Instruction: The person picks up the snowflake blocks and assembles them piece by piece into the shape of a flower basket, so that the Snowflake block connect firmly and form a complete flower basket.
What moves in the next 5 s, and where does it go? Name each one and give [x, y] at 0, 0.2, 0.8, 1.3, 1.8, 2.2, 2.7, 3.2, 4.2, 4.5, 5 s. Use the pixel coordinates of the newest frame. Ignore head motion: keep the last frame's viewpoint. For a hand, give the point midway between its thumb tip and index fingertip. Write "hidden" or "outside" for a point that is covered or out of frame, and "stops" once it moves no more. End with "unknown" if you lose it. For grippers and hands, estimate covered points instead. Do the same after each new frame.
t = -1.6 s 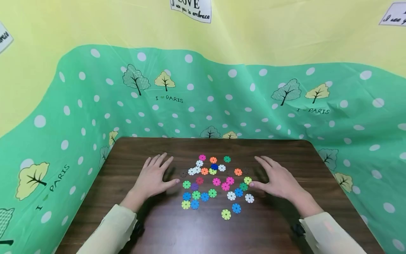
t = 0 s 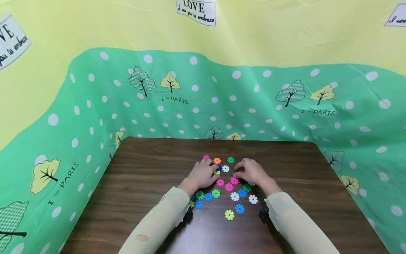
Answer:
dark blue snowflake block: [219, 168] [218, 169] [215, 167] [214, 165] [211, 167] [212, 167] [212, 168] [214, 170] [208, 170] [204, 168] [203, 166]
gray snowflake block: [233, 174] [233, 174] [232, 173] [229, 166] [222, 167] [219, 166] [218, 168] [218, 169] [210, 168] [207, 164] [205, 163]
left hand: [225, 172] [224, 173] [223, 167] [221, 165] [218, 168] [219, 168] [219, 169] [220, 171] [216, 168] [212, 164] [209, 164]
right hand: [241, 174] [240, 173] [240, 173] [237, 168] [233, 168] [229, 168] [228, 169] [227, 171] [233, 172] [238, 180] [240, 180]

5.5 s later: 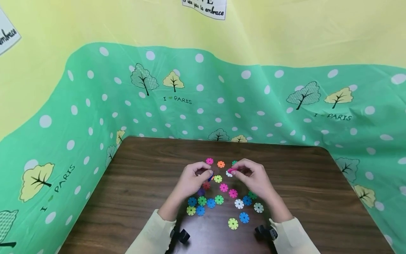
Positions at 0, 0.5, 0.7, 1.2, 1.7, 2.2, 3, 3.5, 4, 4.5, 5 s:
dark blue snowflake block: [209, 177] [213, 177] [213, 177] [217, 177] [220, 177] [224, 178] [223, 179] [221, 183] [224, 180] [222, 179] [213, 176]
pink snowflake block: [232, 170] [228, 172] [226, 175] [228, 171] [226, 171] [227, 172] [225, 175] [225, 176] [226, 173] [225, 173] [218, 173]
left hand: [219, 173] [221, 173] [221, 173] [221, 174] [223, 178] [223, 177] [224, 181] [222, 183] [224, 183] [222, 174] [218, 168]
right hand: [239, 172] [237, 175] [234, 177] [237, 175] [235, 175] [234, 174] [234, 177] [232, 179] [233, 177] [232, 176] [234, 170]

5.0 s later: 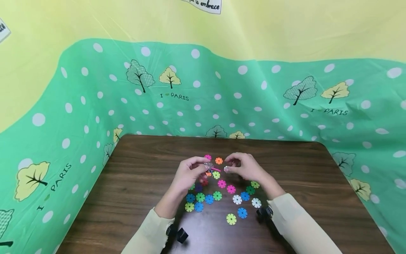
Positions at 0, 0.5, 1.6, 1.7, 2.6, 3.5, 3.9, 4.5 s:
dark blue snowflake block: [210, 172] [210, 175] [210, 177] [211, 177] [211, 181] [205, 174] [206, 178] [207, 179]
pink snowflake block: [215, 169] [213, 171] [213, 174] [214, 174] [215, 179] [210, 174] [212, 178] [212, 176]
white snowflake block: [227, 169] [227, 169] [220, 168] [220, 168] [217, 174] [214, 172] [216, 175] [217, 174]
right hand: [231, 166] [233, 170] [231, 170] [230, 170] [227, 176] [238, 162] [239, 161] [238, 156]

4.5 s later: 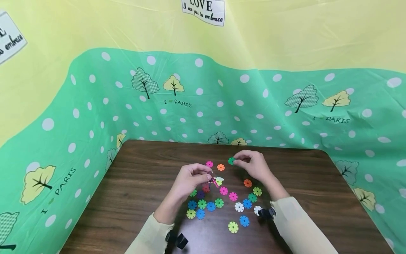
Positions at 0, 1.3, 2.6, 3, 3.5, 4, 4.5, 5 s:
dark blue snowflake block: [209, 184] [207, 185] hidden hidden [201, 170] [202, 166] stops
gray snowflake block: [211, 174] [212, 177] [216, 172] [216, 171] [209, 169] stops
white snowflake block: [219, 179] [217, 182] [221, 177] [219, 177] [209, 176] stops
green snowflake block: [232, 161] [219, 177] [223, 172] [222, 174] [214, 174] stops
orange snowflake block: [221, 167] [221, 167] [221, 167] [221, 167] [221, 167] [220, 167] [222, 167] [225, 158]
right hand: [240, 162] [228, 180] [233, 177] [231, 177] [227, 169] [227, 167] [228, 167] [233, 158]

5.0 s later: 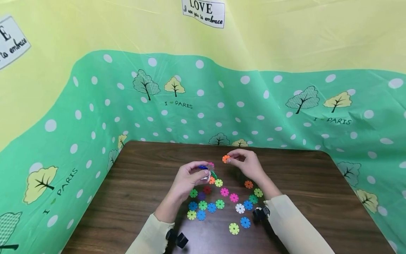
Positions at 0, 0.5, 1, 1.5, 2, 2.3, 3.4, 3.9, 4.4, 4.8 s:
gray snowflake block: [210, 167] [212, 167] [213, 168] [214, 170] [214, 171] [215, 171] [216, 169] stops
white snowflake block: [208, 176] [210, 176] [213, 176] [213, 178] [213, 178] [214, 178] [215, 177] stops
green snowflake block: [214, 174] [216, 174] [218, 174] [218, 175] [219, 176] [220, 176] [221, 175] stops
orange snowflake block: [226, 159] [221, 170] [222, 170] [221, 170] [222, 171] [223, 171] [224, 169] [225, 170] stops
right hand: [234, 159] [230, 172] stops

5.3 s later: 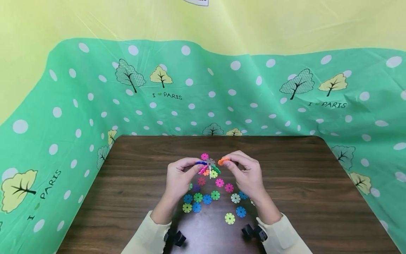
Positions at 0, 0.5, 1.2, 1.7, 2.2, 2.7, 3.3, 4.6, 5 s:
dark blue snowflake block: [202, 162] [202, 165] [204, 167] [202, 165] [205, 169] [203, 167] [205, 171] [202, 167] [205, 170]
pink snowflake block: [204, 169] [205, 171] [206, 172] [206, 171] [207, 176] [205, 174] [207, 177] [204, 175] [208, 177]
white snowflake block: [210, 170] [211, 173] [212, 173] [212, 172] [214, 177] [212, 173] [214, 178] [211, 176] [215, 178]

